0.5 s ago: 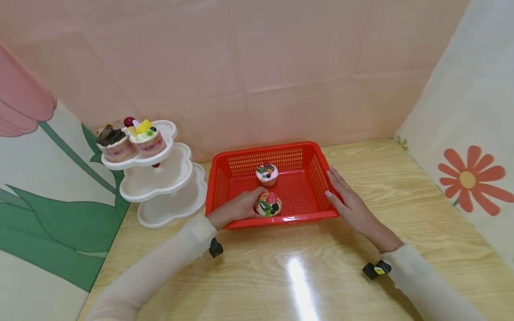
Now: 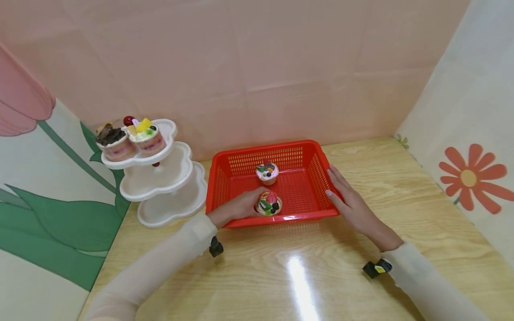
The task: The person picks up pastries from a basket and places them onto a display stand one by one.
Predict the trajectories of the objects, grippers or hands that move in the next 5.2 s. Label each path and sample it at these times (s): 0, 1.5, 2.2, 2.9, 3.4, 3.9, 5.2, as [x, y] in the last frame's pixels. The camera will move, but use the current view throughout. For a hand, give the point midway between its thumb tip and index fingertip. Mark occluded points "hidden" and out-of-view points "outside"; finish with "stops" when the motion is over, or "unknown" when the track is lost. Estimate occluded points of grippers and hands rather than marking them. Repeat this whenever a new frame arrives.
cream fruit tart with green leaves: [269, 204] [253, 181] [229, 181] [207, 181] [183, 182] [165, 182] [136, 179]
left hand: [279, 205] [266, 183] [241, 181] [221, 181] [196, 181] [177, 180] [148, 176]

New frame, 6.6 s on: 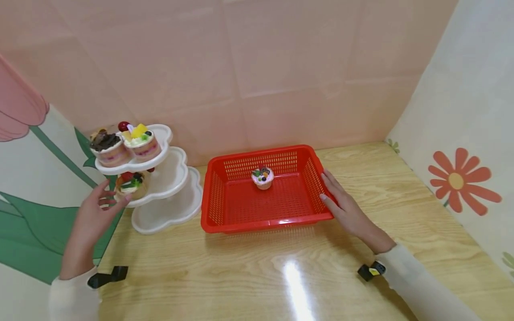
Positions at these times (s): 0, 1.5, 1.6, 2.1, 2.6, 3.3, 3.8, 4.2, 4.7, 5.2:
left hand: [128, 187] [206, 178] [212, 175] [233, 163] [248, 155] [259, 152] [266, 163] [270, 169] [273, 174] [276, 176]

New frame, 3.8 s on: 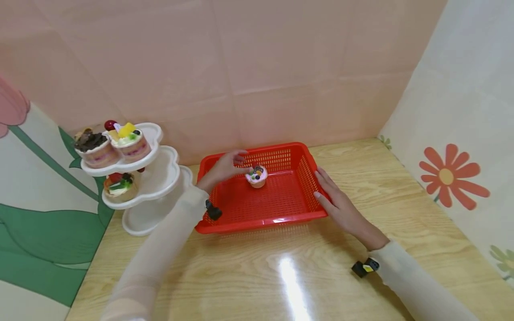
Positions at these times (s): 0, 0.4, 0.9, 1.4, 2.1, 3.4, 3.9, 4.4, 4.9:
pink frosted fruit cupcake: [256, 177] [256, 177] [257, 176] [258, 179] [258, 179] [250, 161] [233, 152] [213, 149] [195, 155]
left hand: [260, 162] [264, 168] [267, 172] [269, 174] [269, 179] [263, 161] [247, 153] [228, 149] [210, 153]

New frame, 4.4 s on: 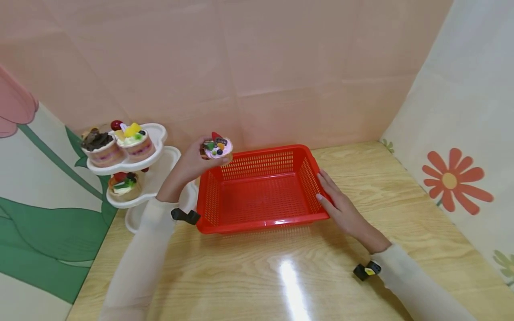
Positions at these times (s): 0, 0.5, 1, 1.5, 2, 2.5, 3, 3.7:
pink frosted fruit cupcake: [217, 150] [199, 155] [184, 167] [173, 172] [166, 170] stops
left hand: [231, 150] [214, 154] [199, 166] [186, 171] [178, 168] [174, 169] stops

